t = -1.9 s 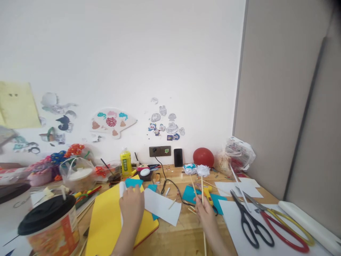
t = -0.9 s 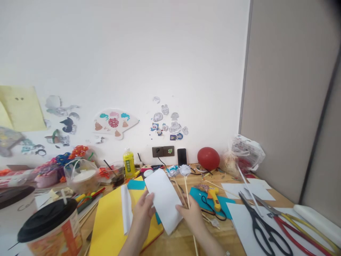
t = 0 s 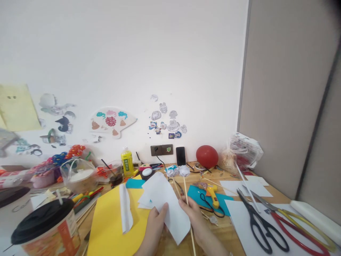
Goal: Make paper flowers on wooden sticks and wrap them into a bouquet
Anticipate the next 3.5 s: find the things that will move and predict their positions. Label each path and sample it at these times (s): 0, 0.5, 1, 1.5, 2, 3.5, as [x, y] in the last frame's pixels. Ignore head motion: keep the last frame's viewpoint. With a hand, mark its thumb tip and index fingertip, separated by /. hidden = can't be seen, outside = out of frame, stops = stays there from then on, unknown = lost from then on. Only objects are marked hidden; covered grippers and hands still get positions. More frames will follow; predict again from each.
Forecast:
white paper sheet: [167, 205] [166, 208] [164, 211] [158, 227] [161, 234] [166, 244]
white paper flower on a wooden stick: [185, 187] [181, 188] [181, 192] [175, 194] [174, 195] [183, 189]
blue and white paper flower on a wooden stick: [175, 181] [172, 183] [171, 187] [163, 191] [162, 195] [169, 180]
right hand: [179, 200]/[177, 201] [169, 217]/[174, 205] [169, 213]/[172, 208] [166, 228]/[169, 211] [172, 235]/[172, 213] [181, 210]/[184, 201]

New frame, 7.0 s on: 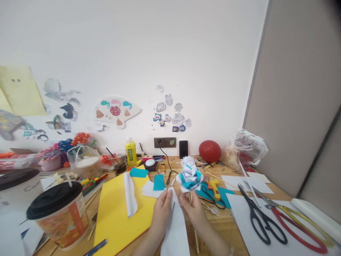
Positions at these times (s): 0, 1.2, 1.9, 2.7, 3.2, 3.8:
white paper sheet: [175, 226] [169, 229] [156, 239] [175, 175] [170, 176] [180, 178]
white paper flower on a wooden stick: [189, 178] [178, 183] [185, 181] [194, 175] [197, 175] [207, 172]
blue and white paper flower on a wooden stick: [190, 181] [178, 184] [175, 176] [196, 162] [185, 166] hidden
left hand: [172, 190]/[173, 198] [165, 187]/[163, 193] [160, 235]/[162, 230] [182, 198]/[178, 195] [176, 196]/[171, 193] [180, 201]/[176, 198]
right hand: [178, 196]/[179, 193] [167, 218]/[178, 214] [186, 201]/[190, 200] [189, 187]/[183, 201] [188, 185]/[188, 187] [202, 180]/[196, 186]

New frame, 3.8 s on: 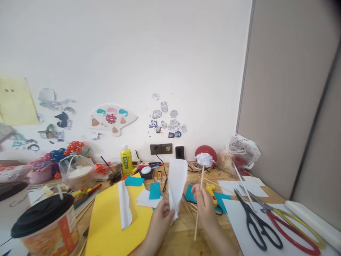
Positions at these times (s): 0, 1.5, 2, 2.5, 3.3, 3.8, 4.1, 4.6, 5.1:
white paper sheet: [176, 185] [187, 194] [183, 189] [181, 190] [179, 192] [181, 191] stops
white paper flower on a wooden stick: [202, 178] [192, 183] [186, 183] [184, 185] [179, 185] [183, 184] [185, 183] [183, 183] [182, 183]
left hand: [177, 210]/[172, 206] [188, 218]/[183, 215] [184, 214]/[180, 208] [183, 213]/[180, 202] [172, 189]/[170, 186] [176, 196]/[180, 193] [182, 202]/[181, 192] [180, 205]/[182, 195] [186, 210]/[185, 197]
right hand: [198, 187]/[192, 193] [190, 190]/[191, 196] [187, 190]/[188, 184] [179, 196]/[179, 193] [176, 202]/[173, 193] [181, 197]/[177, 192] [182, 195]/[180, 195] [181, 195]/[181, 191] [182, 196]/[179, 191]

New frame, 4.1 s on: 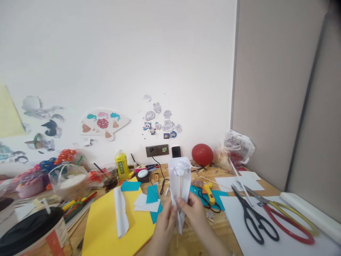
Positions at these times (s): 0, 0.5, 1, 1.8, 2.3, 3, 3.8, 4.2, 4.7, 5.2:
white paper sheet: [180, 192] [179, 193] [178, 193] [170, 187] [168, 187] [168, 188] [181, 195] [182, 197] [175, 193] [177, 192]
white paper flower on a wooden stick: [181, 185] [179, 184] [177, 185] [168, 180] [167, 181] [166, 181] [180, 185] [182, 187] [175, 183] [177, 181]
left hand: [178, 204]/[178, 194] [176, 208]/[178, 197] [182, 213]/[182, 199] [175, 202]/[174, 191] [171, 199]/[169, 193] [173, 200]/[170, 191] [180, 209]/[177, 192] [181, 209]/[180, 197] [178, 203]/[173, 190] [177, 207]/[177, 191]
right hand: [177, 197]/[176, 197] [177, 197]/[177, 193] [177, 199]/[175, 193] [177, 199]/[170, 198] [178, 204]/[177, 210] [177, 207]/[178, 183] [179, 196]/[178, 194] [179, 195]/[179, 194] [175, 200]/[171, 198] [176, 199]/[174, 196]

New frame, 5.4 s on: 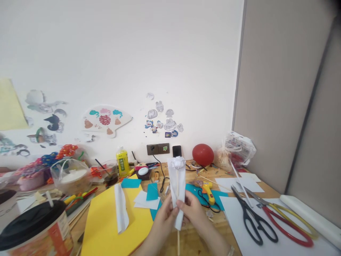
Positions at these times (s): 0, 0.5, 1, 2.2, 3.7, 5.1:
white paper sheet: [177, 189] [183, 185] [189, 181] [189, 181] [185, 180] [190, 180]
white paper flower on a wooden stick: [178, 179] [185, 177] [191, 175] [191, 176] [187, 175] [191, 178]
left hand: [181, 206]/[179, 189] [181, 205]/[179, 209] [180, 208]/[181, 205] [179, 205]/[177, 206] [183, 207]/[185, 219] [181, 207]/[181, 209]
right hand: [177, 200]/[174, 195] [180, 195]/[178, 191] [183, 190]/[182, 190] [184, 191]/[183, 189] [180, 194]/[179, 193] [187, 188]/[184, 187]

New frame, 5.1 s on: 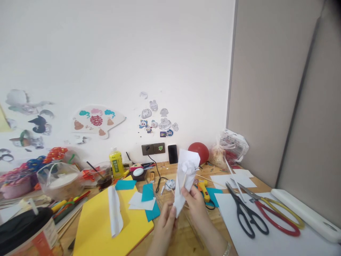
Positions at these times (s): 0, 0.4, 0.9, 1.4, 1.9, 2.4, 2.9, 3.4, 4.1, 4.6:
white paper sheet: [185, 179] [185, 181] [186, 180] [187, 184] [166, 174] [151, 173] [177, 178] [181, 178] [151, 173] [151, 172]
white paper flower on a wooden stick: [186, 177] [186, 178] [186, 177] [187, 183] [166, 172] [151, 173] [181, 182] [183, 180] [152, 171] [152, 172]
left hand: [176, 207]/[176, 208] [171, 203]/[170, 209] [176, 207]/[175, 211] [172, 204]/[173, 209] [160, 196]/[160, 200] [154, 195]/[155, 199] [170, 207]/[171, 213] [173, 209]/[174, 214] [156, 195]/[157, 196] [158, 197]/[161, 197]
right hand: [181, 187]/[178, 186] [181, 188]/[178, 188] [180, 188]/[178, 186] [205, 172]/[200, 172] [211, 171]/[204, 174] [169, 199]/[165, 199] [176, 195]/[175, 194] [179, 191]/[179, 193] [167, 206]/[165, 202] [162, 223]/[156, 225]

